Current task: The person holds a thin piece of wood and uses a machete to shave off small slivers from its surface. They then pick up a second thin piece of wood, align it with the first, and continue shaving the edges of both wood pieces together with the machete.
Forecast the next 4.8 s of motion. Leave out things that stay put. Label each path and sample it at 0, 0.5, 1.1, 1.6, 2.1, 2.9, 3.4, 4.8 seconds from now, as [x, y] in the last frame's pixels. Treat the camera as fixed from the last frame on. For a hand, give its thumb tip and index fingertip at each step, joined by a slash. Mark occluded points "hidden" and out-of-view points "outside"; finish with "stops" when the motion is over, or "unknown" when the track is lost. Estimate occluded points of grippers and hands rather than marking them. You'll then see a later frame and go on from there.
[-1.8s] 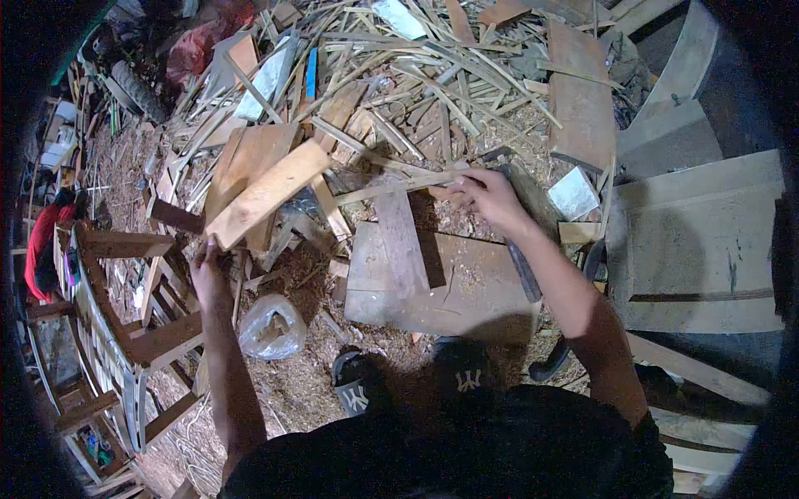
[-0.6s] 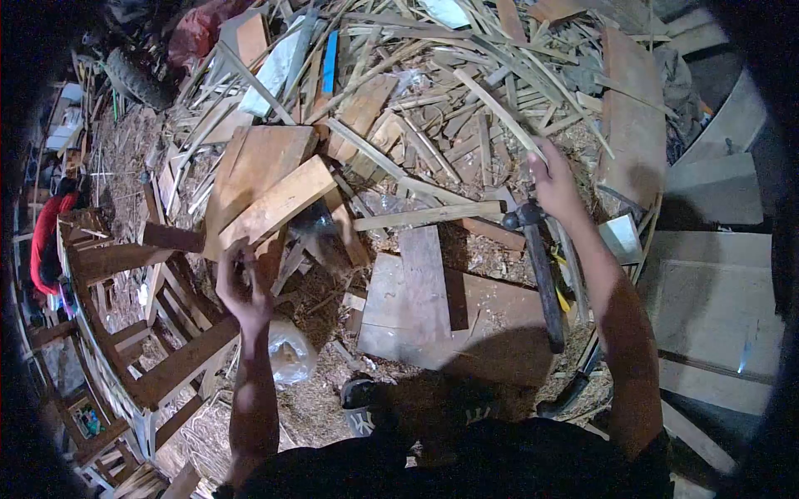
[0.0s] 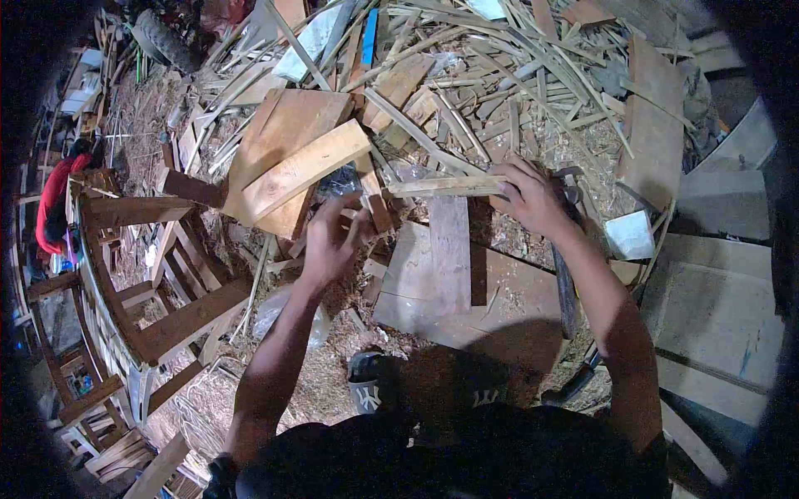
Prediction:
thin wood strip with dark-marked end: [449, 183] [441, 189] [439, 185] [462, 162] [473, 140] [476, 175] [511, 142] [410, 128]
thick greyish wooden block: [451, 254] [451, 254] [451, 254] [451, 254] [451, 254] [454, 257] [356, 247] [347, 254]
left hand: [362, 211]/[359, 196] [396, 195]/[391, 179] [389, 193]/[386, 178] [361, 208]/[360, 199] [369, 210]/[367, 202] [470, 251]/[432, 181] [371, 236]/[329, 180] [352, 241]/[333, 209]
right hand: [501, 185]/[499, 169] [495, 195]/[486, 178] [494, 192]/[488, 174] [508, 169]/[507, 158] [502, 166]/[510, 158] [507, 210]/[514, 193] [516, 189]/[532, 166] [465, 158]/[469, 147]

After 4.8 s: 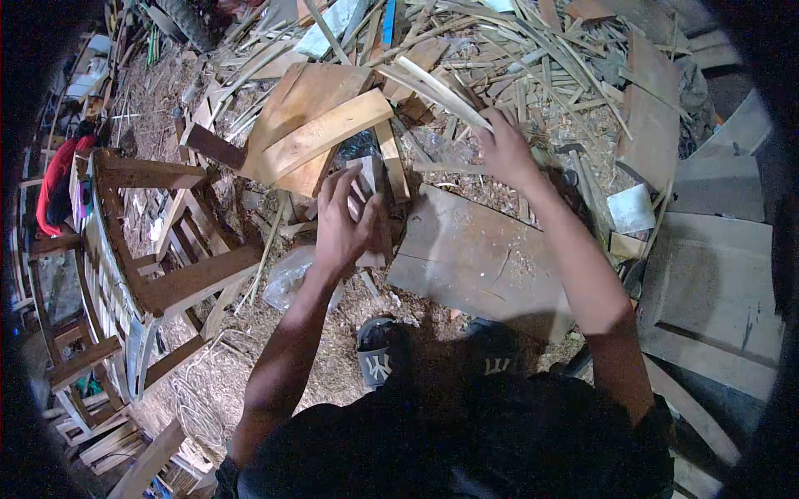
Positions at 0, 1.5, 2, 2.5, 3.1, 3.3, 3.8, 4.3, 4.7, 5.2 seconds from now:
thin wood strip with dark-marked end: [431, 96] [493, 228] [476, 239] [472, 238] [482, 237] [488, 237] [487, 235] [484, 237] [466, 241] [474, 237]
thin pale wood strip: [446, 92] [558, 171] [487, 224] [474, 233] [485, 234] [489, 233] [488, 229] [484, 233] [467, 235] [474, 233]
left hand: [374, 195]/[357, 164] [437, 231]/[431, 237] [435, 231]/[436, 235] [416, 209]/[430, 227] [430, 229]/[432, 231] [430, 229]/[430, 230] [430, 228]/[429, 229] [426, 227]/[427, 229] [407, 220]/[408, 221] [413, 219]/[413, 219]
right hand: [480, 126]/[483, 116] [585, 213]/[583, 204] [539, 237]/[536, 224] [530, 235]/[523, 221] [537, 229]/[530, 214] [549, 230]/[541, 212] [540, 235]/[536, 214] [540, 233]/[536, 219] [520, 254]/[521, 237] [528, 247]/[531, 234]

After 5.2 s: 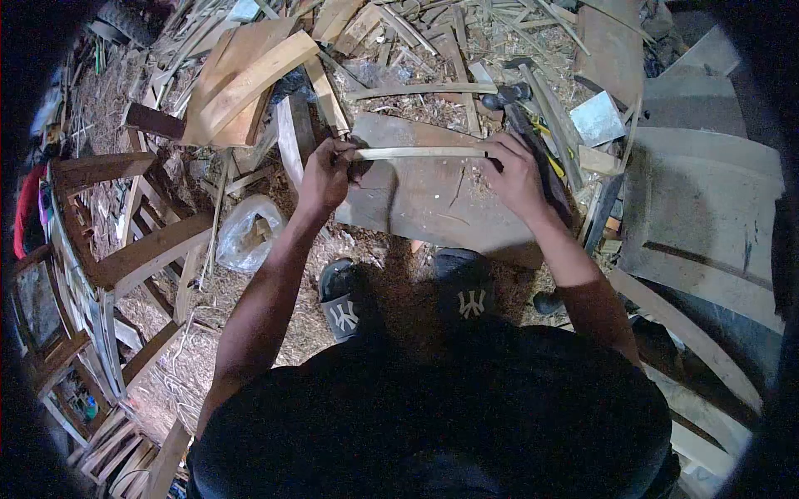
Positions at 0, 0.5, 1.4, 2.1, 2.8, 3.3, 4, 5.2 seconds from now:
thin wood strip with dark-marked end: [419, 156] [423, 154] [420, 155] [423, 152] [414, 151] [428, 150] [441, 151] [434, 155]
thin pale wood strip: [418, 151] [421, 149] [417, 152] [420, 148] [411, 149] [425, 147] [437, 148] [432, 150]
left hand: [352, 147]/[353, 149] [352, 143]/[352, 146] [357, 164]/[355, 140] [360, 155]/[354, 137] [347, 158]/[348, 139] [390, 151]/[398, 140] [398, 147]/[396, 137] [392, 156]/[399, 142]

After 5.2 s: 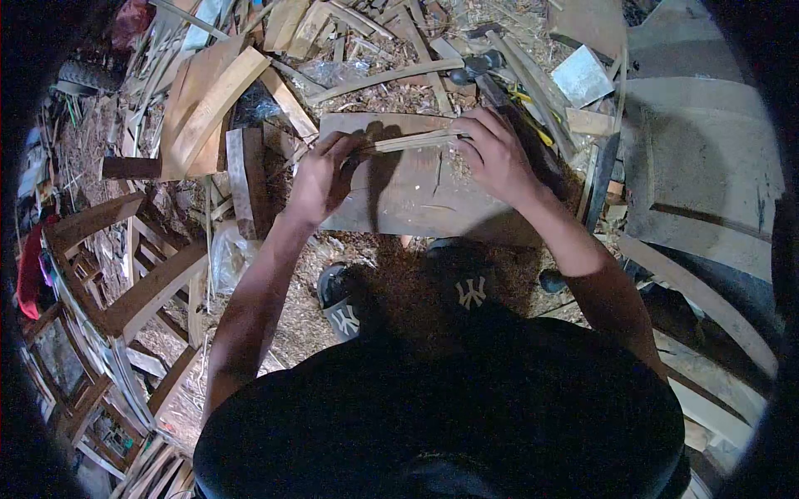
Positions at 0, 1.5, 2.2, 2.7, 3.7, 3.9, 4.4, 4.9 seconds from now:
thin wood strip with dark-marked end: [402, 146] [372, 137] [359, 152] [350, 164] [353, 162] [353, 161] [357, 155] [363, 166]
thin pale wood strip: [399, 141] [367, 136] [353, 153] [346, 163] [349, 160] [349, 160] [335, 158] [301, 148]
machete: [599, 187] [599, 187] [612, 194] [421, 154] [423, 159] [424, 163] [432, 136] [436, 141]
left hand: [359, 155]/[364, 139] [349, 152]/[348, 163] [329, 176]/[330, 166] [334, 183]/[332, 169] [333, 181]/[331, 167] [332, 182]/[329, 169] [321, 173]/[316, 159] [341, 188]/[338, 161]
right hand: [460, 140]/[459, 124] [598, 175]/[604, 166] [568, 236]/[571, 232] [459, 211]/[468, 214] [459, 202]/[470, 212] [461, 215]/[473, 224] [473, 188]/[481, 212] [475, 202]/[478, 219]

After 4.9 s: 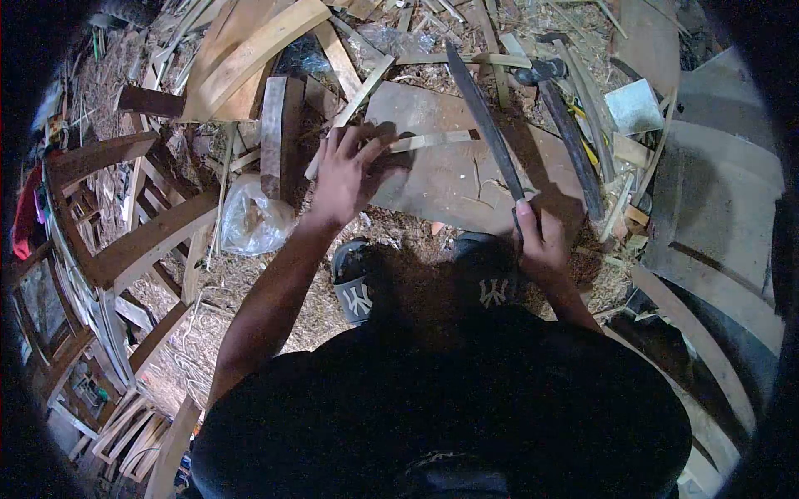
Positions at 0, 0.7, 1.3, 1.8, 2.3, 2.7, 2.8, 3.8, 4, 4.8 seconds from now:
thin wood strip with dark-marked end: [415, 143] [409, 135] [417, 121] [419, 124] [417, 125] [414, 127] [414, 126] [421, 128] [420, 128] [420, 118]
machete: [492, 135] [476, 139] [477, 120] [478, 121] [487, 107] [478, 117] [484, 107] [499, 105] [484, 140] [490, 134]
left hand: [385, 161]/[389, 132] [389, 141]/[404, 125] [404, 134]/[408, 116] [401, 141]/[414, 118] [403, 141]/[415, 116] [402, 142]/[409, 125] [407, 140]/[411, 123] [406, 140]/[411, 126] [409, 139]/[408, 126] [402, 143]/[420, 114]
right hand: [520, 204]/[517, 222] [507, 199]/[507, 219] [502, 171]/[507, 185] [502, 172]/[505, 186] [511, 178]/[512, 190] [506, 178]/[509, 193] [514, 180]/[514, 190] [525, 182]/[520, 211] [501, 195]/[509, 199] [512, 203]/[515, 204]

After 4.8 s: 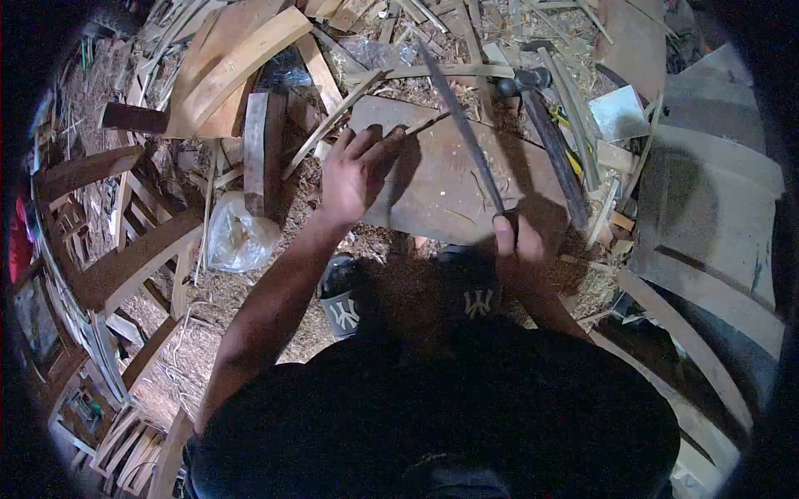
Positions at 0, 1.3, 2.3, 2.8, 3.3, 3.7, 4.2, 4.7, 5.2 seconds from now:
machete: [472, 147] [469, 152] [491, 145] [499, 128] [517, 119] [492, 136] [500, 126] [505, 117] [486, 135]
right hand: [495, 217]/[498, 217] [496, 217]/[514, 207] [500, 220]/[503, 222] [511, 231]/[512, 225] [518, 233]/[517, 225] [504, 228]/[505, 228] [508, 228]/[509, 223] [516, 223]/[515, 227] [506, 225]/[506, 233]

